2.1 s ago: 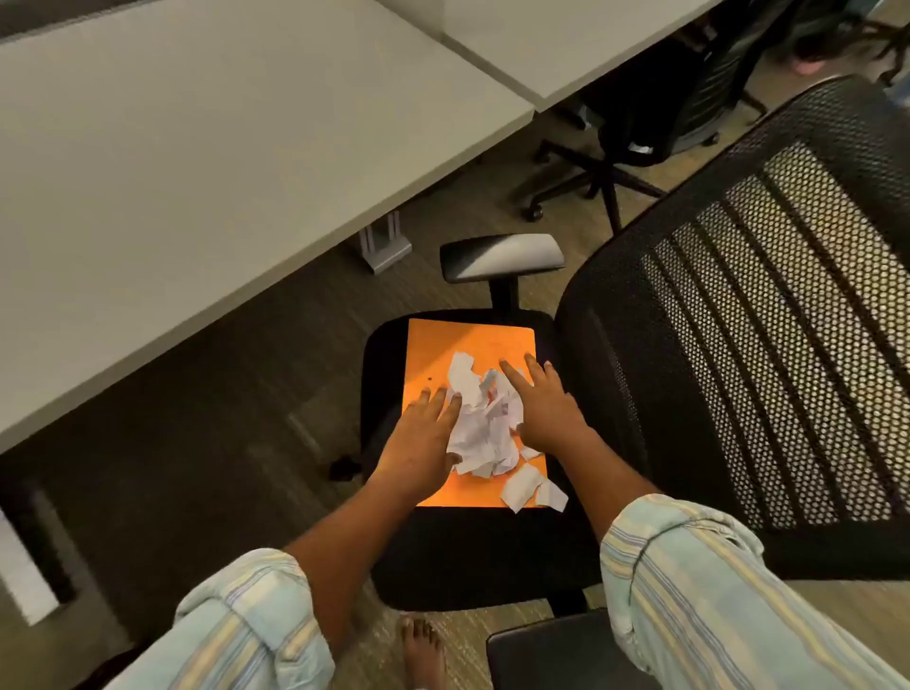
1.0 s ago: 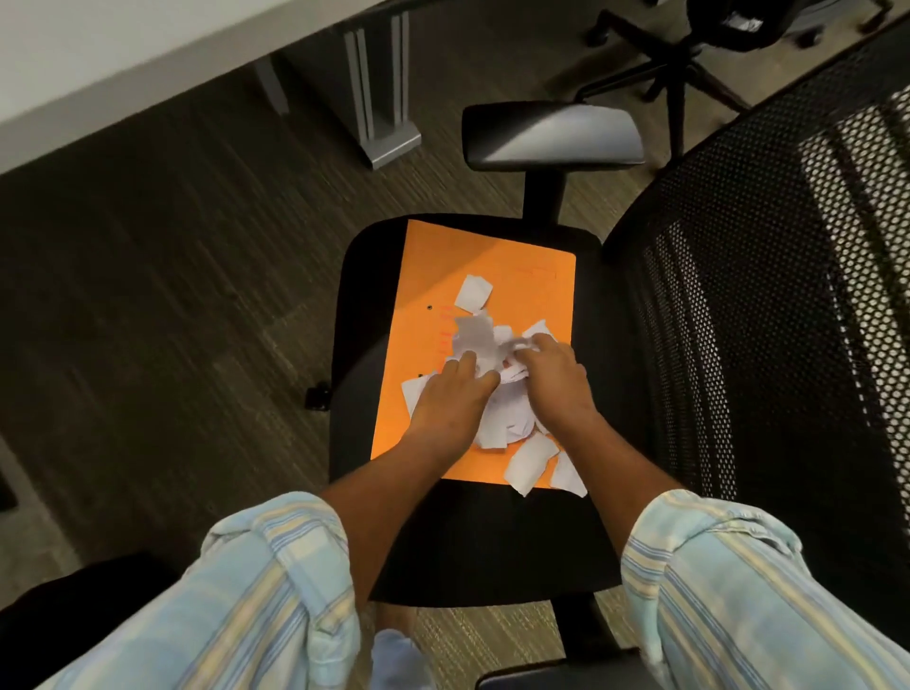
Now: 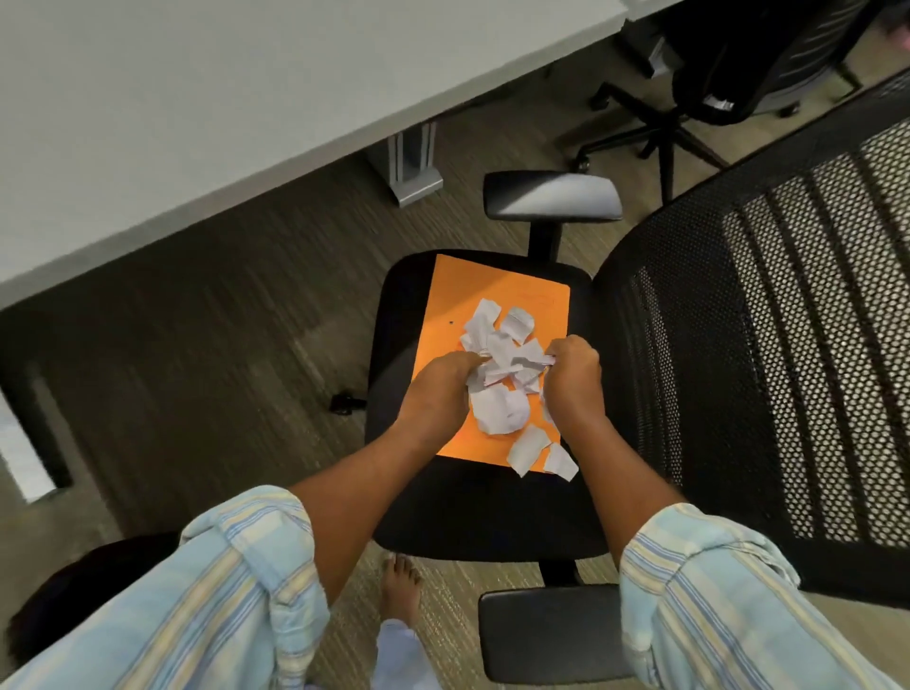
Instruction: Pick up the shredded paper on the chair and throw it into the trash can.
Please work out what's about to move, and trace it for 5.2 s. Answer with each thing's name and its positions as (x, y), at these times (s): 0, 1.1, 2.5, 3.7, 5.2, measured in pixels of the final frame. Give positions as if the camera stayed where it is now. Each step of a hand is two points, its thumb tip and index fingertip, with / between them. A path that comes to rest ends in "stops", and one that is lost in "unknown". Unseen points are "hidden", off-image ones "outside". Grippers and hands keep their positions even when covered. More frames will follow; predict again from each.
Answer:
bunch of white paper scraps: (509, 370) (164, 534) (103, 623) (135, 609) (135, 609)
left hand: (469, 380)/(478, 376) (71, 615)/(68, 615) (49, 671)/(13, 664) (65, 627)/(83, 629) (511, 449)/(508, 363)
right hand: (561, 357)/(552, 360) (179, 528)/(174, 530) (58, 648)/(73, 614) (108, 598)/(110, 593) (516, 449)/(570, 409)

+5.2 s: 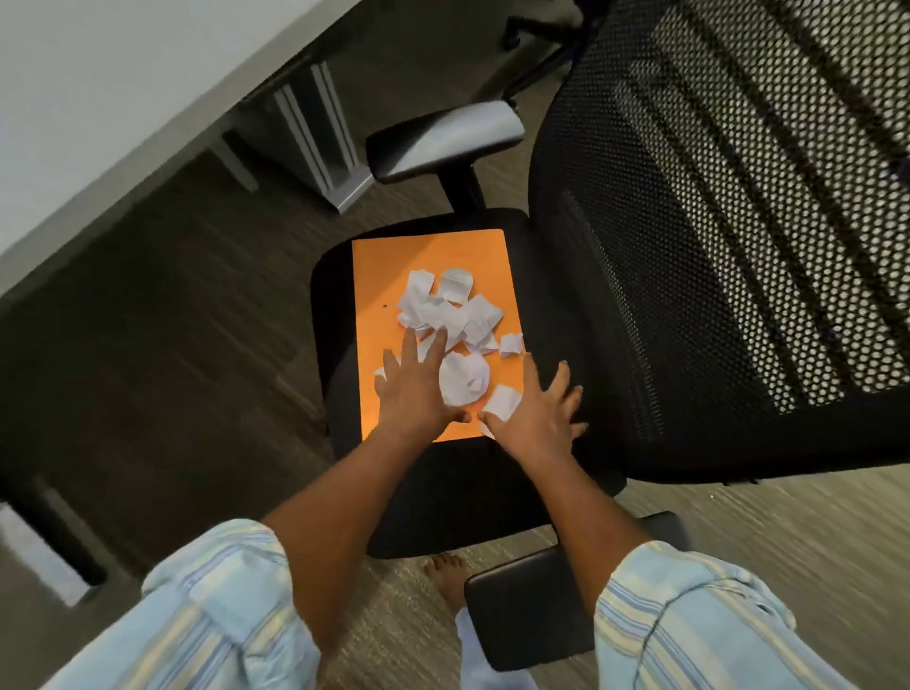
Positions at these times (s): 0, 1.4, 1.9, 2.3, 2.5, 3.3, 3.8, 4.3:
bunch of white paper scraps: (429, 324) (428, 341) (414, 343) (375, 389) (336, 420) (130, 676) outside outside
white paper scrap: (502, 404) (497, 385) (479, 360) (406, 376) (357, 395) (120, 651) outside outside
left hand: (472, 416)/(442, 327) (424, 354)/(426, 338) (408, 365)/(414, 346) (358, 416)/(369, 400) (313, 460)/(325, 440) outside outside outside
right hand: (480, 414)/(526, 355) (504, 416)/(493, 377) (482, 394)/(475, 359) (409, 402)/(398, 373) (370, 434)/(350, 403) (155, 681)/(116, 651) outside outside

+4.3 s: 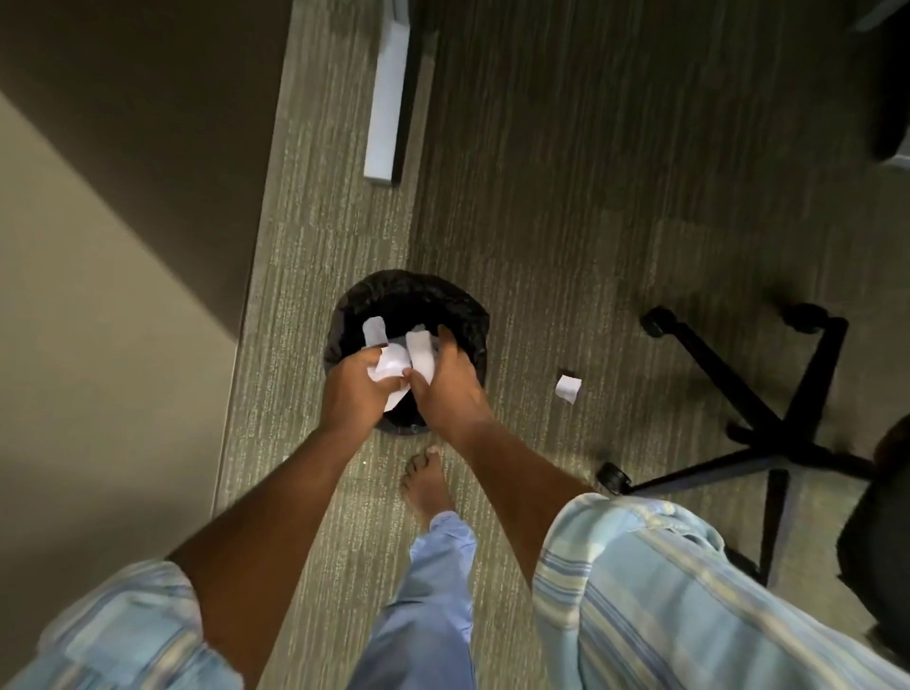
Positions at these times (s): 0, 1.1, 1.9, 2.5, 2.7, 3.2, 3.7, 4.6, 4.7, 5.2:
bunch of white paper scraps: (388, 363) (414, 351) stops
left hand: (411, 377)/(392, 353) (410, 367)/(396, 371) (620, 399)/(615, 407) outside outside outside outside outside outside outside
right hand: (409, 369)/(443, 323) (459, 375)/(459, 371) (699, 415)/(708, 392) outside outside outside outside outside outside outside

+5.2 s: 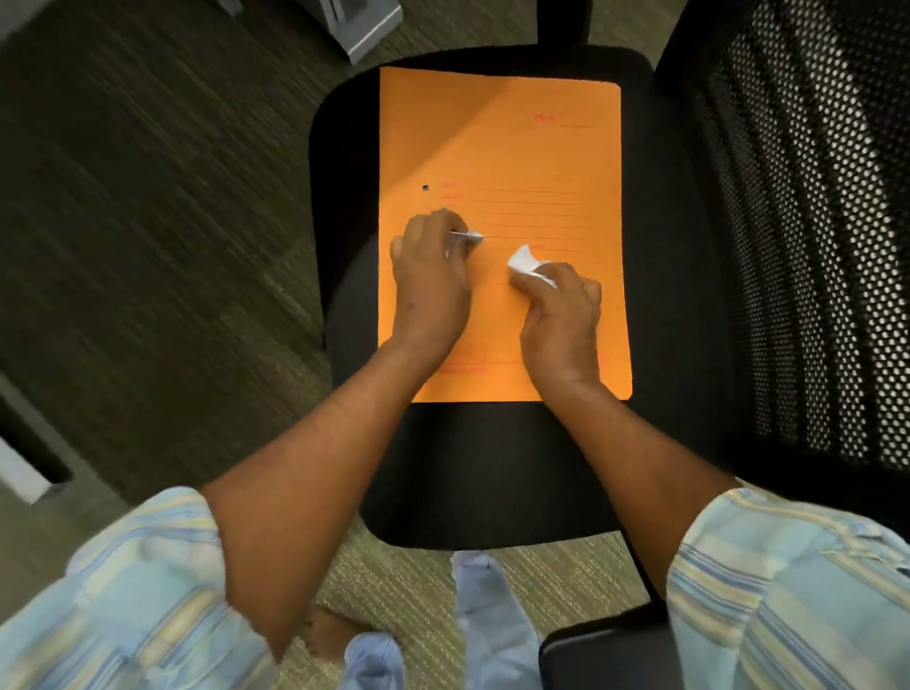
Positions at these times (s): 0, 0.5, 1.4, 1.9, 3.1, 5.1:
small bunch of white paper scraps: (464, 239) (372, 369) (144, 609) outside (115, 622) hidden
small bunch of white paper scraps: (530, 266) (463, 327) (171, 580) (93, 689) (97, 627) hidden
square white paper scrap: hidden (336, 454) (336, 454) (336, 454) (336, 454) (317, 481)
left hand: (461, 235)/(465, 233) (378, 365)/(377, 360) (142, 618)/(132, 610) outside (110, 644)/(128, 636) (306, 493)/(315, 489)
right hand: (536, 293)/(511, 271) (476, 343)/(457, 322) (181, 584)/(157, 578) outside (113, 624)/(121, 624) (324, 467)/(328, 460)

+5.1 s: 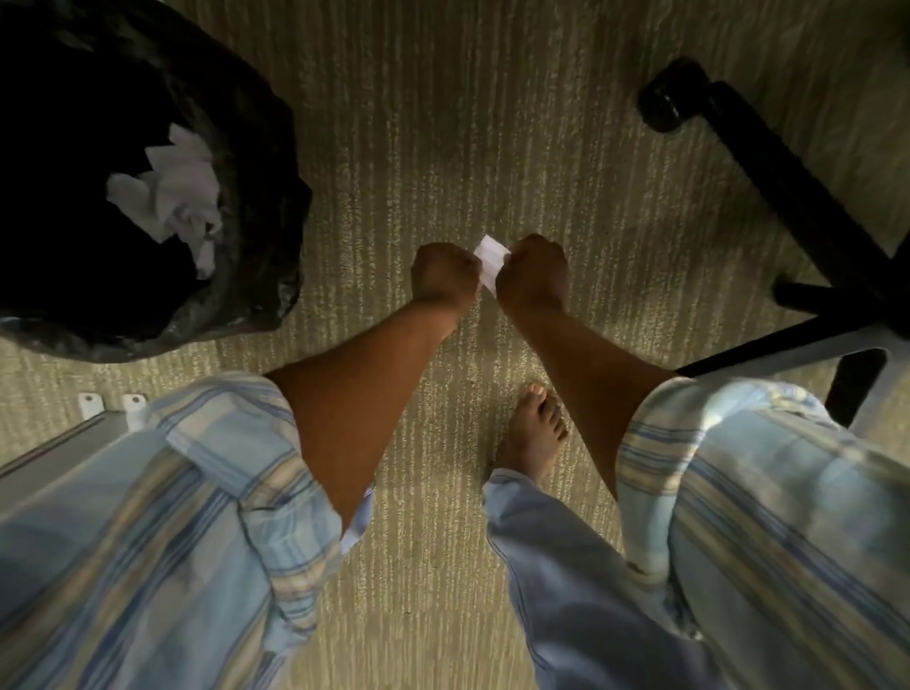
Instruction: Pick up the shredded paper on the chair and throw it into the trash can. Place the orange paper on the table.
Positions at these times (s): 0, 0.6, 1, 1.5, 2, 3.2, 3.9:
square white paper scrap: (491, 262) (275, 251) (22, 216) outside hidden hidden hidden
left hand: (471, 263)/(476, 269) (240, 250)/(228, 224) outside outside unknown
right hand: (519, 255)/(519, 248) (311, 245)/(314, 230) (53, 205)/(77, 190) (58, 311)/(102, 312) unknown

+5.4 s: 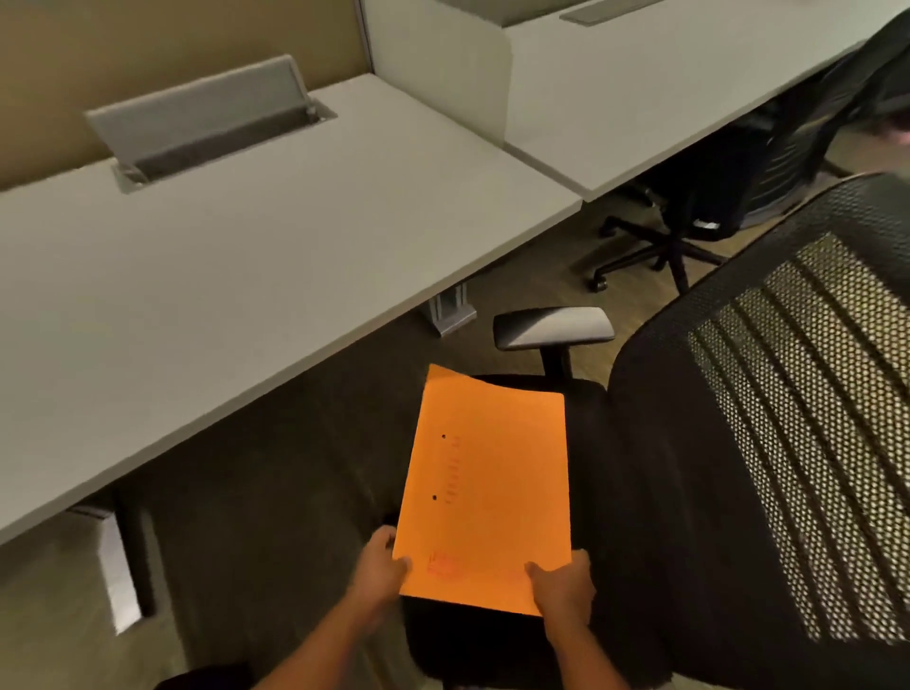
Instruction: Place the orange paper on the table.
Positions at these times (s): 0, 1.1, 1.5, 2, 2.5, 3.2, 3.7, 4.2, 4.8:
orange paper folder: (489, 487) (152, 354) outside outside outside (18, 195) (19, 195) (7, 190) outside
left hand: (404, 558)/(407, 541) (24, 501)/(25, 483) outside outside outside outside outside outside outside
right hand: (529, 566)/(557, 562) (209, 425)/(240, 392) (35, 360)/(63, 325) (31, 274)/(63, 249) (78, 220)/(108, 203) (92, 213)/(118, 189) (93, 220)/(125, 202) (92, 214)/(117, 200) (91, 245)/(120, 233)

